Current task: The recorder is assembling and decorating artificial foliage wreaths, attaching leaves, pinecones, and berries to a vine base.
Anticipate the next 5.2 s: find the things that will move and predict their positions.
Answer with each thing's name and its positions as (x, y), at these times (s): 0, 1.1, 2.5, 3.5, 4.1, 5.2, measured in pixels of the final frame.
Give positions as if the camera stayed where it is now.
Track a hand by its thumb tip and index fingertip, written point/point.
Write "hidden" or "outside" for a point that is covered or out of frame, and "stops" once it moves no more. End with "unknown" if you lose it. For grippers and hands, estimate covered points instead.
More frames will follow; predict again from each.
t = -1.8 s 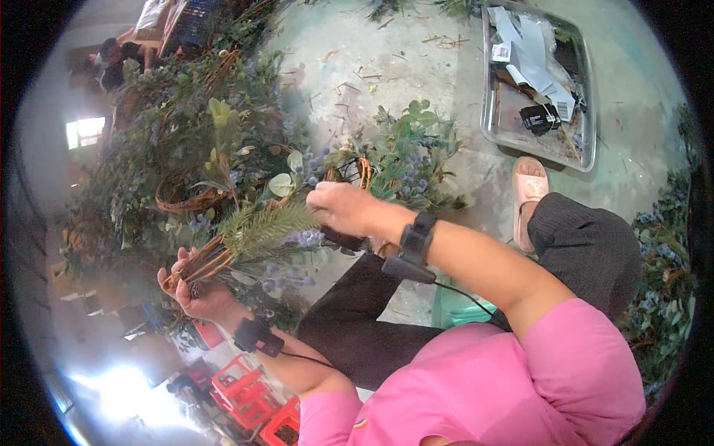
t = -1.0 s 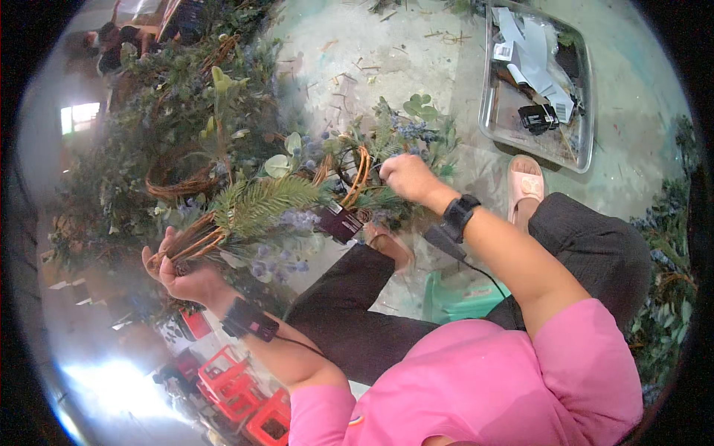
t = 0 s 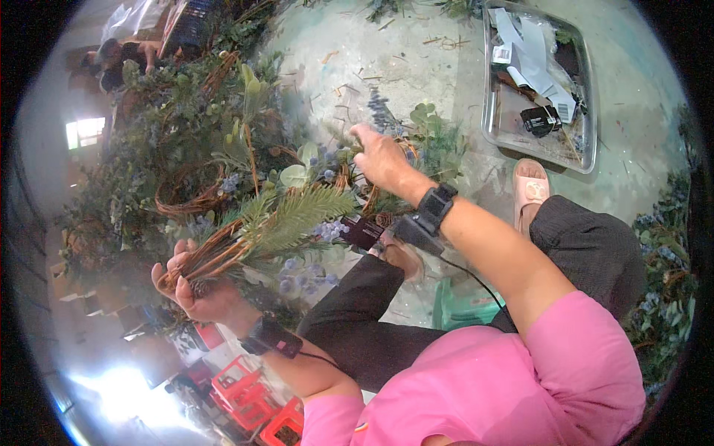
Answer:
vine hanging wreath with leaves, berries and pinecones: (307, 203) (321, 203) (306, 223) (304, 227) (296, 229) (288, 248)
left hand: (182, 283)/(159, 264) (179, 279)/(158, 261) (206, 322)/(192, 300) (198, 313)/(188, 295) (200, 306)/(186, 287) (205, 310)/(191, 288)
right hand: (366, 149)/(363, 130) (383, 168)/(390, 170) (370, 153)/(364, 149) (348, 178)/(329, 172) (330, 186)/(325, 184) (338, 200)/(346, 196)

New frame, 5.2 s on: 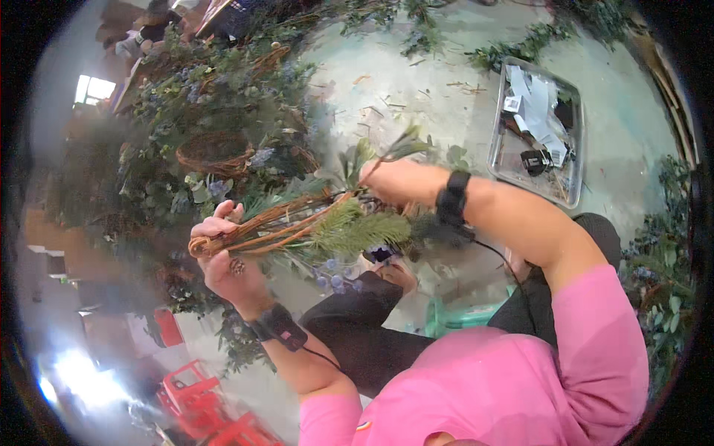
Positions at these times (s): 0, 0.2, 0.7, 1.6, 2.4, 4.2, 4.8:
vine hanging wreath with leaves, berries and pinecones: (329, 214) (343, 205) (342, 203) (359, 193) (349, 196) (334, 188) (343, 180)
left hand: (227, 256)/(216, 229) (228, 248)/(220, 222) (215, 251)/(209, 226) (191, 244)/(194, 227) (187, 240)/(189, 226) unknown
right hand: (374, 188)/(379, 187) (378, 188)/(383, 192) (379, 171)/(376, 169) (424, 136)/(426, 137) (406, 230)/(411, 230) (430, 166)/(425, 162) (426, 169)/(422, 171)

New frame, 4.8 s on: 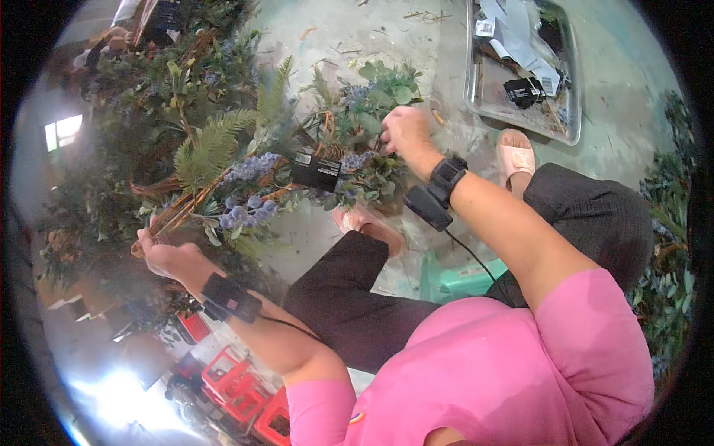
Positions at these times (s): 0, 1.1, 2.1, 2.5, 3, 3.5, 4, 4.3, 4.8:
left hand: (140, 231)/(147, 219) (147, 245)/(147, 230) (152, 252)/(153, 242) (154, 250)/(153, 242) (153, 242)/(160, 228) (147, 237)/(153, 226) (147, 230)/(153, 220) stops
right hand: (386, 121)/(382, 123) (332, 120)/(336, 108) (408, 117)/(394, 126) (379, 145)/(369, 143) (418, 162)/(413, 154) (401, 165)/(398, 146) (396, 140)/(394, 141) (387, 142)/(390, 144) (377, 144)/(377, 134)

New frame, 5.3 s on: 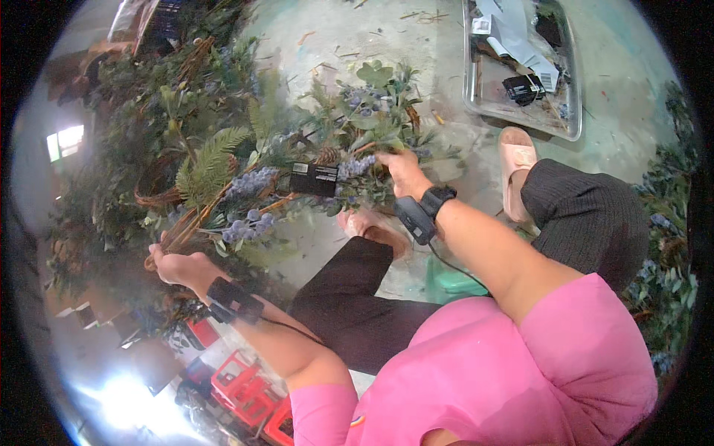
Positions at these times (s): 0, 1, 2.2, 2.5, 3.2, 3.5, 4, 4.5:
vine hanging wreath with leaves, berries and pinecones: (288, 162) (303, 162) (335, 172) stops
left hand: (150, 248)/(156, 237) (161, 252)/(164, 245) (183, 259)/(181, 249) (186, 261)/(183, 248) (188, 262)/(187, 255) stops
right hand: (376, 155)/(376, 148) (422, 158)/(418, 164) (446, 212)/(451, 205) (440, 131)/(436, 136) (449, 141)/(447, 140) (434, 137)/(434, 135) (458, 146)/(455, 144) (442, 132)/(439, 133)

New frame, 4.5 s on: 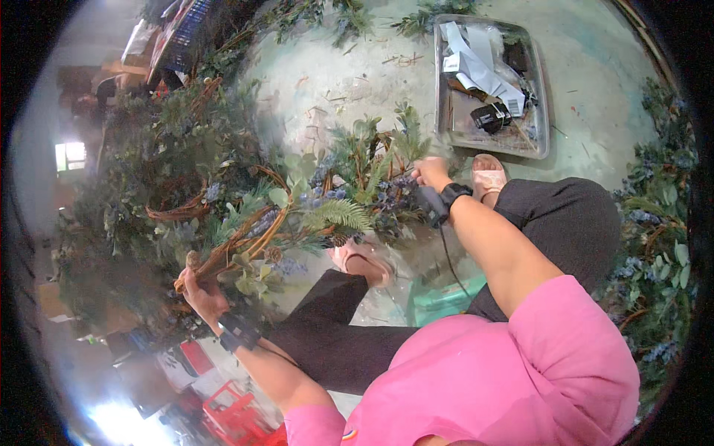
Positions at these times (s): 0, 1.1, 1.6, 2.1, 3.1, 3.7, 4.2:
vine hanging wreath with leaves, berries and pinecones: (318, 201) (308, 200) (303, 233) (294, 222) (299, 222) (302, 215) (298, 233)
left hand: (187, 271)/(189, 265) (187, 275)/(186, 266) (182, 302)/(182, 293) (190, 275)/(185, 263) (193, 286)/(199, 280) (191, 275)/(196, 270) (191, 297)/(190, 285)
right hand: (414, 164)/(412, 166) (411, 152)/(417, 153) (431, 177)/(430, 178) (364, 214)/(370, 214) (370, 148)/(368, 151) (318, 239)/(322, 238) (375, 131)/(374, 138)

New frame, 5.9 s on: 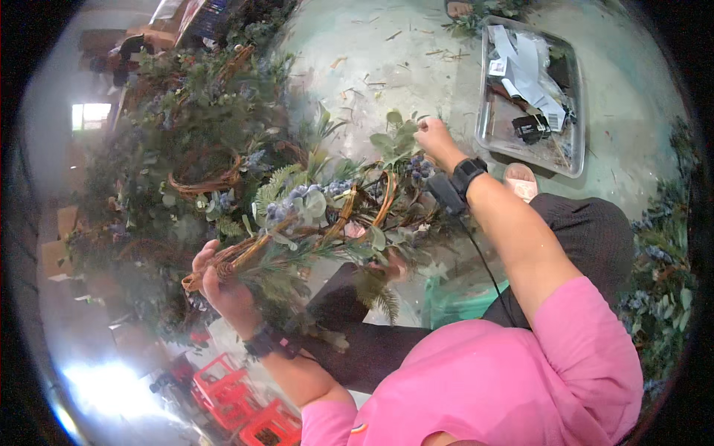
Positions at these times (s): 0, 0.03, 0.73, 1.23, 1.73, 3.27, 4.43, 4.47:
vine hanging wreath with leaves, berries and pinecones: (329, 217) (328, 217) (328, 213) (329, 216) (333, 217) (330, 213) (338, 209) (340, 207)
left hand: (210, 269)/(208, 250) (210, 269)/(208, 250) (214, 273)/(215, 258) (213, 268)/(215, 255) (214, 262)/(214, 251) (217, 255)/(220, 243) (215, 247)/(216, 234) (214, 247)/(215, 234)
right hand: (414, 133)/(415, 127) (413, 134)/(415, 127) (418, 138)/(414, 132) (417, 139)/(417, 141) (407, 127)/(404, 128) (421, 119)/(405, 105) (392, 144)/(388, 147) (398, 152)/(394, 154)

